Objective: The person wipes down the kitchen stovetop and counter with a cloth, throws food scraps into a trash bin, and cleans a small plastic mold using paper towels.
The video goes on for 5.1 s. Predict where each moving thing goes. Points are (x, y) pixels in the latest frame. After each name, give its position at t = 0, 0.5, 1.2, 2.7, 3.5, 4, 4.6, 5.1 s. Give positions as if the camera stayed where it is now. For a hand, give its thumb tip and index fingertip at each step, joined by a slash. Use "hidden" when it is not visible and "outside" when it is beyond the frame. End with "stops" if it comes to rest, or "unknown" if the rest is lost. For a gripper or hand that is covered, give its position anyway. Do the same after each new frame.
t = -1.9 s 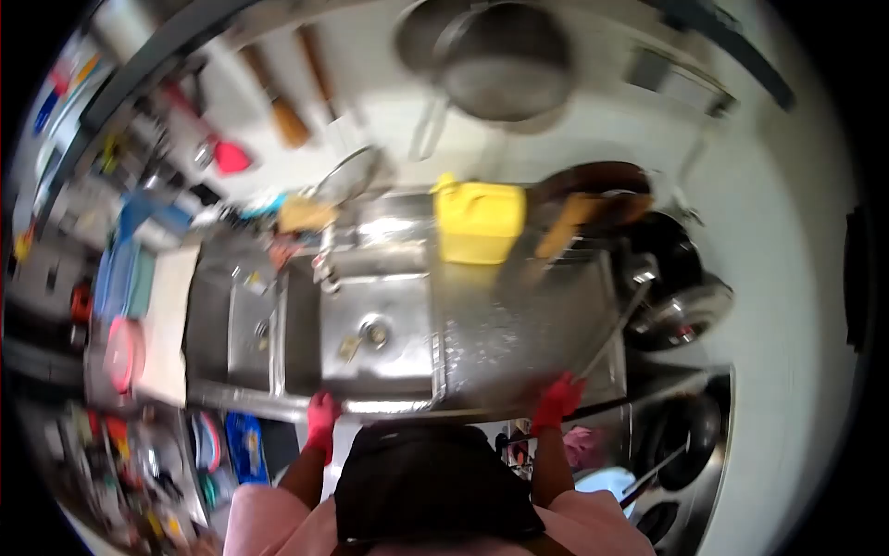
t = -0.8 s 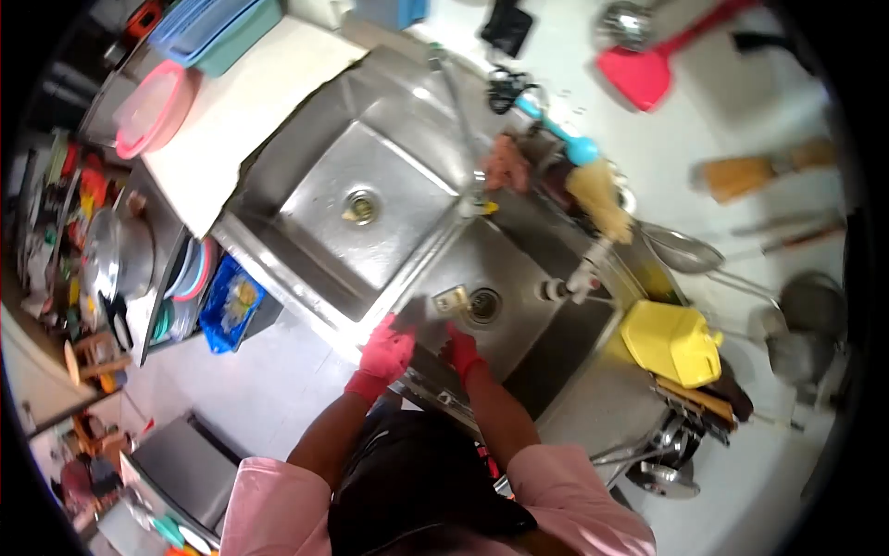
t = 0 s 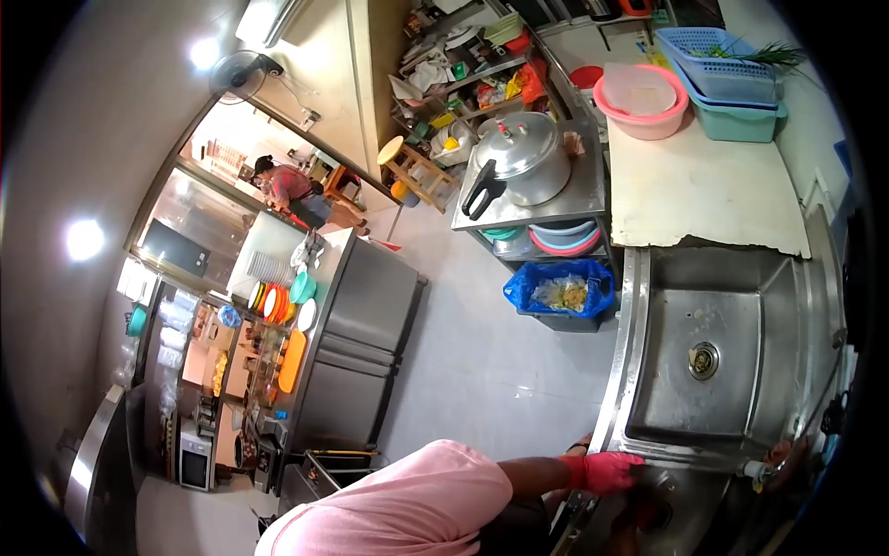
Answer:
small clear plastic mold: (655, 488) (655, 489) (653, 523) (651, 508) outside outside outside outside
left hand: (629, 483)/(635, 475) (632, 482)/(636, 475) (624, 485)/(636, 483) (628, 524)/(652, 516) outside outside outside outside
right hand: (676, 469)/(668, 468) (659, 506)/(656, 508) (651, 549)/(634, 536) outside outside outside unknown

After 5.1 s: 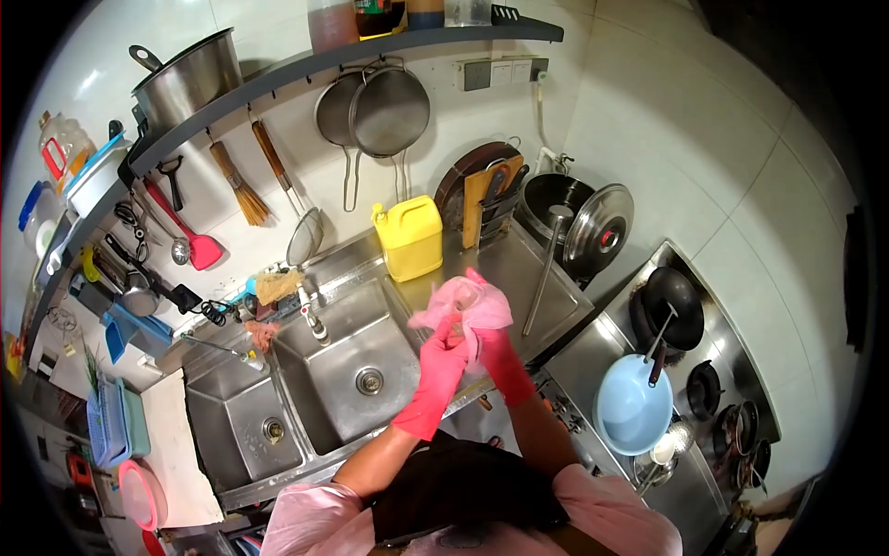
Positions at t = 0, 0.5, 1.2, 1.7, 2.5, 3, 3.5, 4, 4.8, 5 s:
small clear plastic mold: (472, 315) (489, 321) (437, 346) hidden hidden hidden hidden hidden hidden hidden
pink cloth: (465, 304) (476, 333) (431, 352) (416, 358) (399, 361) (403, 357) (428, 381) (427, 372) stops
left hand: (475, 336)/(466, 317) (398, 320)/(410, 316) (439, 341)/(446, 328) (412, 345)/(424, 336) (408, 326)/(414, 309) (428, 332)/(412, 306) (445, 375)/(439, 367) (436, 383)/(430, 374) (446, 378)/(432, 376) (446, 368)/(429, 379)
right hand: (469, 309)/(452, 292) (503, 299)/(481, 287) (446, 326)/(418, 328) (429, 334)/(422, 325) (422, 336)/(415, 328) (418, 332)/(416, 325) (427, 333)/(419, 329) (438, 342)/(423, 332) (466, 330)/(421, 332) (465, 326)/(420, 336)

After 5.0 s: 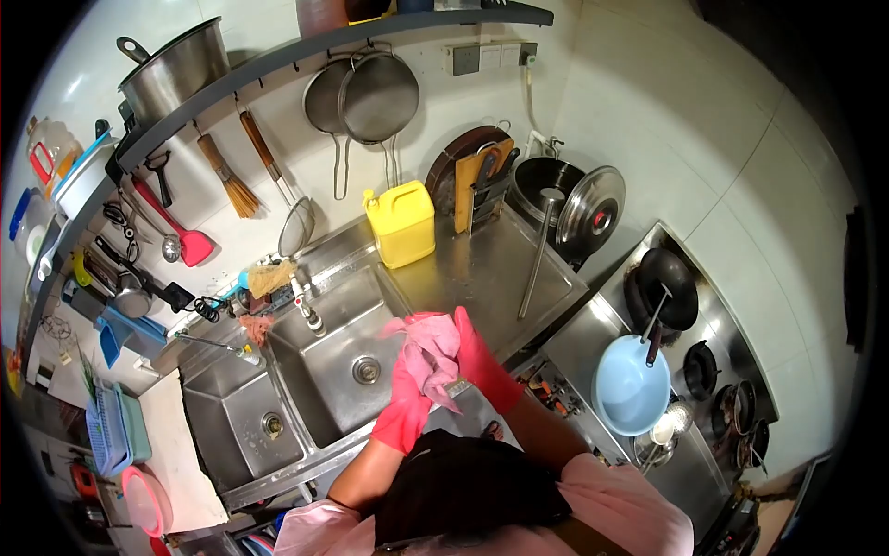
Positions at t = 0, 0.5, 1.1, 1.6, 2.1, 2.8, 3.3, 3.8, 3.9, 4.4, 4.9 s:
small clear plastic mold: hidden hidden hidden hidden (423, 352) (458, 381) (546, 470) (605, 524) (616, 530) outside (653, 546)
pink cloth: (428, 353) (423, 348) (426, 362) (423, 362) (409, 370) (430, 394) (516, 463) (611, 531) (618, 530) (597, 479) (596, 327)
left hand: (445, 352)/(428, 364) (424, 337)/(425, 336) (424, 349)/(434, 362) (447, 359)/(446, 356) (427, 369)/(433, 357) (462, 387)/(463, 379) (530, 468)/(529, 467) (613, 540)/(614, 536) (618, 537)/(622, 532) (598, 482)/(603, 477) (594, 328)/(596, 323)
right hand: (463, 309)/(418, 320) (451, 326)/(432, 329) (438, 365)/(419, 348) (422, 355)/(412, 343) (451, 342)/(449, 324) (464, 359)/(457, 360) (550, 432)/(549, 432) (637, 530)/(635, 522) (647, 540)/(642, 532) outside (681, 551)/(670, 546)

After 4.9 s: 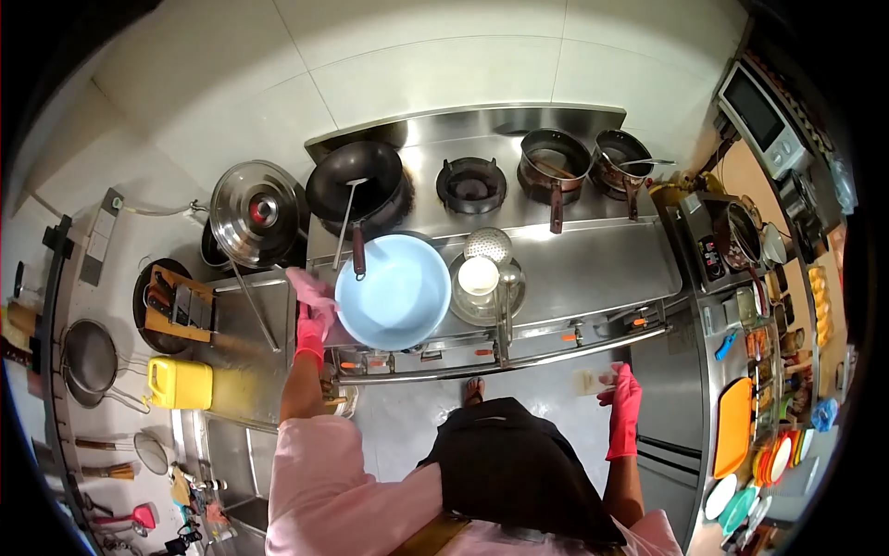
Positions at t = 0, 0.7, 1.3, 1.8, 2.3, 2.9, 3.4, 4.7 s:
small clear plastic mold: (593, 382) (685, 392) (724, 410) stops
white paper towel: hidden hidden hidden hidden hidden (798, 401) (780, 387) (761, 381)
left hand: (308, 300)/(309, 293) (518, 358)/(517, 354) (621, 353)/(618, 353) (693, 345)/(688, 342) (727, 356)/(724, 353) (791, 394)/(778, 412) (785, 370)/(785, 374) (762, 381)/(758, 387)
right hand: (627, 365)/(612, 366) (716, 405)/(704, 399) (748, 419)/(740, 418) (774, 435)/(770, 436) (826, 410)/(821, 416) (792, 420)/(791, 423) (781, 414)/(775, 418) (760, 391)/(751, 396)

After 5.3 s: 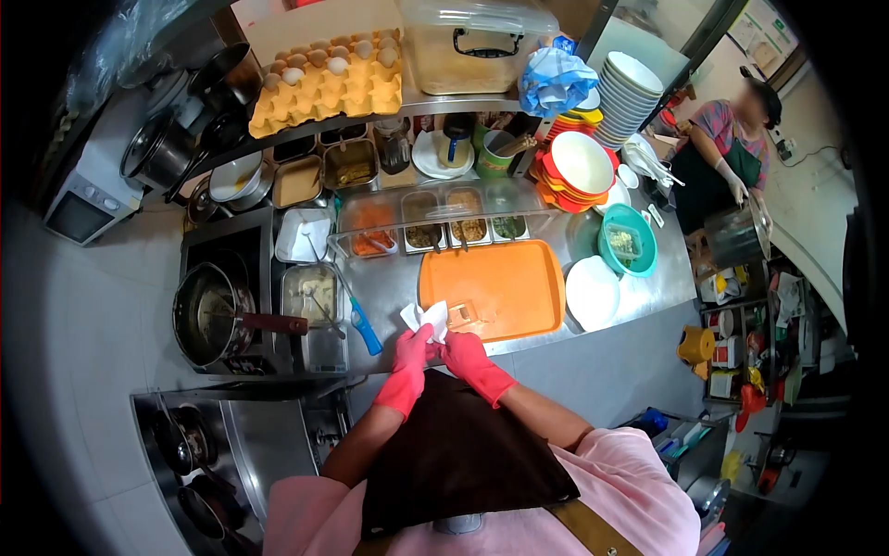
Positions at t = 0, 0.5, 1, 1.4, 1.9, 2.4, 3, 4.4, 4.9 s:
white paper towel: (428, 321) (426, 332) (445, 318) (452, 314) (464, 321) (462, 307) (467, 311) (466, 319) (468, 321)
left hand: (429, 324)/(431, 325) (430, 330)/(430, 330) (442, 307)/(436, 304) (450, 309)/(446, 303) (455, 318)/(449, 313) (459, 310)/(452, 303) (457, 311)/(456, 311) (458, 319)/(458, 314) (446, 325)/(443, 301)
right hand: (435, 346)/(446, 344) (435, 349)/(441, 346) (448, 325)/(449, 336) (454, 323)/(457, 333) (468, 323)/(480, 315) (465, 318)/(471, 313) (476, 306)/(478, 297) (486, 292)/(483, 282) (559, 88)/(569, 94)

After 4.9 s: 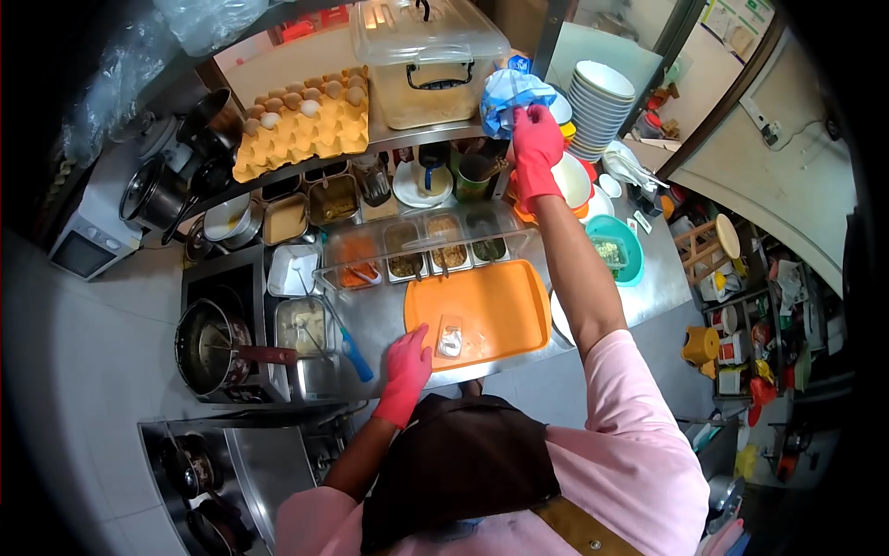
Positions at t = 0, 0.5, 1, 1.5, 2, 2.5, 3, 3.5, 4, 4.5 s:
white paper towel: hidden (487, 277) (440, 332) (417, 354) (461, 338) (460, 322) (456, 315) (454, 328) (454, 334) (451, 338)
left hand: (428, 350)/(424, 328) (442, 318)/(473, 319) (428, 320)/(432, 309) (404, 327)/(416, 328) (456, 347)/(455, 322) (451, 319)/(449, 316) (449, 315)/(444, 307) (445, 328)/(438, 323) (447, 337)/(443, 336) (447, 343)/(440, 336)
right hand: (516, 109)/(529, 114) (500, 300)/(496, 284) (478, 332)/(479, 317) (424, 365)/(430, 380) (455, 337)/(463, 351) (463, 324)/(463, 313) (462, 319)/(470, 315) (463, 325)/(464, 322) (462, 333)/(458, 328) (458, 340)/(455, 330)

